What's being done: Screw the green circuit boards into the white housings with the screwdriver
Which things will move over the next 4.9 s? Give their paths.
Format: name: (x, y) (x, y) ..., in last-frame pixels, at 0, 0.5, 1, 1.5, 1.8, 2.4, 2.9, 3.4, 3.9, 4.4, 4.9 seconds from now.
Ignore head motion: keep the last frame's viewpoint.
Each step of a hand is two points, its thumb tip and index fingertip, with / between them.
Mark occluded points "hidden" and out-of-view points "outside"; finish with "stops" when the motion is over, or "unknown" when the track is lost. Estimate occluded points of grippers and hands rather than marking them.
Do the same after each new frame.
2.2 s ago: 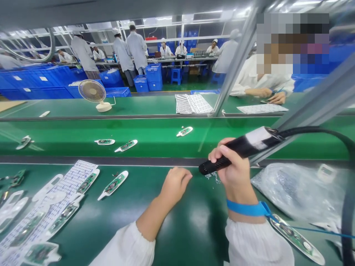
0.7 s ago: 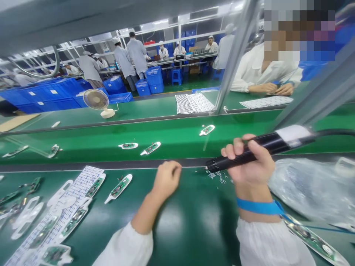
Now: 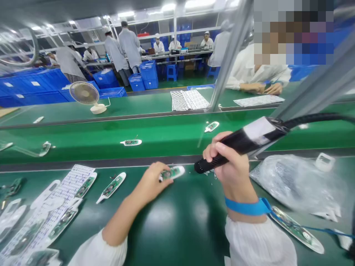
black electric screwdriver: (241, 144) (204, 151) (200, 153) (196, 150) (196, 149) (231, 143) (226, 147) (233, 145) (209, 151) (203, 153) (202, 152)
white housing with green circuit board: (171, 174) (162, 181) (156, 183) (155, 182) (155, 182) (149, 128) (152, 130) stops
white housing with green circuit board: (131, 143) (131, 143) (131, 143) (131, 143) (131, 143) (131, 143) (174, 135) (171, 179) (154, 188) (152, 188) (149, 186)
left hand: (169, 176)/(168, 169) (178, 182)/(177, 179) (178, 182)/(177, 180) (179, 182)/(178, 180) (179, 182)/(177, 180) (154, 129)/(150, 130) (174, 142)/(173, 131) (174, 182)/(176, 169) (183, 184)/(181, 185) (184, 185)/(182, 186) (183, 185)/(178, 171)
right hand: (216, 143)/(218, 139) (178, 157)/(183, 152) (177, 155)/(183, 152) (173, 156)/(182, 157) (173, 157)/(181, 158) (213, 141)/(217, 139) (207, 147)/(209, 145) (221, 139)/(221, 138) (195, 148)/(196, 146) (185, 156)/(188, 151) (179, 156)/(183, 152)

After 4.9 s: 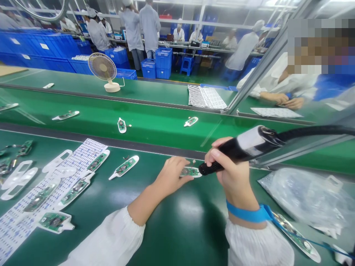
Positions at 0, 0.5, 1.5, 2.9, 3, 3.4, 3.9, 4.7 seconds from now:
black electric screwdriver: (240, 150) (233, 149) (270, 151) hidden hidden (252, 152) (255, 152) (248, 150)
white housing with green circuit board: (190, 172) (191, 172) (188, 167) (249, 131) stops
white housing with green circuit board: (122, 126) (122, 126) (122, 126) (190, 185) (191, 187) (188, 182) (190, 182) (188, 178)
left hand: (193, 178)/(191, 165) (191, 176)/(190, 171) (188, 168)/(188, 164) (182, 162)/(180, 156) (183, 168)/(182, 167) (194, 176)/(193, 176) (194, 174)/(194, 177) (193, 181)/(192, 173)
right hand: (211, 149)/(215, 146) (206, 149)/(212, 148) (269, 143)/(254, 140) unknown

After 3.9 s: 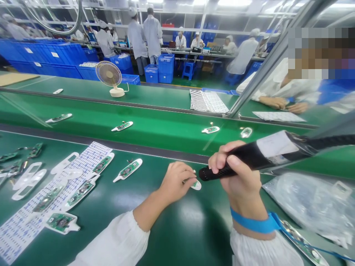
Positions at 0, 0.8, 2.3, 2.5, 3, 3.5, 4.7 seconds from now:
black electric screwdriver: (255, 156) (248, 154) (226, 160) (226, 159) (260, 155) (294, 156) (264, 155)
white housing with green circuit board: (193, 183) (190, 180) (193, 180) (194, 180) (189, 179) (191, 130) (235, 136)
white housing with green circuit board: (123, 126) (123, 126) (123, 126) (123, 126) (123, 126) (123, 126) (204, 178)
left hand: (197, 178)/(196, 180) (195, 185)/(194, 176) (194, 183)/(191, 179) (194, 184)/(192, 179) (194, 178)/(190, 174) (197, 129)/(193, 125) (202, 180)/(202, 181)
right hand: (228, 155)/(227, 152) (220, 153)/(220, 151) (196, 167)/(203, 161) (196, 168)/(203, 162) (255, 155)/(243, 148) (264, 148)/(267, 148) (236, 154)/(235, 151)

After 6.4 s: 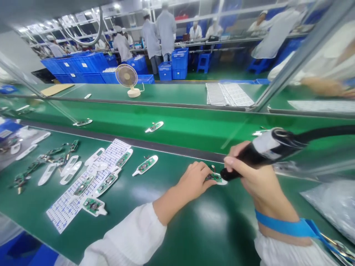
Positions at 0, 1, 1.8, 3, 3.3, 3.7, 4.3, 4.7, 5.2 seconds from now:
black electric screwdriver: (261, 153) (347, 157) outside (344, 155) (272, 155) (258, 155) (250, 154) (318, 152) (270, 153)
white housing with green circuit board: (216, 178) (261, 128) stops
white housing with green circuit board: (155, 127) (186, 123) (225, 177) (218, 176) (211, 176) (206, 175) (209, 176) (213, 161) (211, 120)
left hand: (216, 183)/(213, 175) (182, 123)/(174, 118) (205, 179)/(207, 169) (220, 183)/(219, 171) (210, 182)/(208, 174) (212, 182)/(208, 176) (212, 181)/(207, 176) (209, 164)/(206, 159) (209, 125)/(205, 122)
right hand: (223, 156)/(232, 157) (305, 144)/(307, 147) (311, 143)/(315, 147) (284, 148)/(285, 146) (234, 152)/(238, 149) (223, 154)/(229, 152) (216, 155)/(226, 158) (269, 146)/(272, 141) (250, 146)/(248, 145)

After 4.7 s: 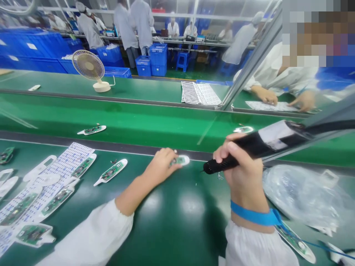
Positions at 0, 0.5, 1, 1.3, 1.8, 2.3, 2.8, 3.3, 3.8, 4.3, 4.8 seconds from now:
black electric screwdriver: (255, 147) (225, 149) (234, 152) (233, 153) (226, 154) (242, 151) (245, 153) (230, 152) (221, 151) (217, 150) (206, 149)
white housing with green circuit board: (179, 160) (180, 119) (228, 122) stops
white housing with green circuit board: (93, 130) (93, 130) (93, 130) (93, 130) (93, 130) (127, 133) (178, 175) (186, 176) stops
left hand: (181, 162)/(178, 157) (181, 123)/(178, 121) (193, 180)/(191, 183) (191, 177)/(188, 183) (191, 180)/(187, 182) (132, 132)/(129, 127) (179, 176)/(178, 168) (185, 177)/(186, 174) (186, 178)/(185, 175) (186, 177)/(185, 175) (184, 176)/(183, 171)
right hand: (223, 143)/(225, 139) (209, 144)/(209, 142) (219, 145)/(216, 141) (220, 143)/(217, 140) (213, 146)/(210, 142) (232, 140)/(229, 139) (228, 141)/(226, 140) (203, 148)/(206, 145) (196, 150)/(200, 147) (190, 150)/(198, 154) (186, 153)/(195, 156)

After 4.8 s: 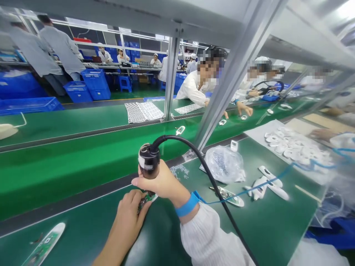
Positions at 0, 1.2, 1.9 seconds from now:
black electric screwdriver: (149, 166) (203, 145) (196, 148)
white housing with green circuit board: (146, 199) (143, 133) (143, 133)
left hand: (148, 200)/(148, 195) (141, 153)/(137, 152) (168, 180)/(167, 177)
right hand: (131, 180)/(142, 177) (190, 139)/(192, 139) (184, 144)/(186, 142)

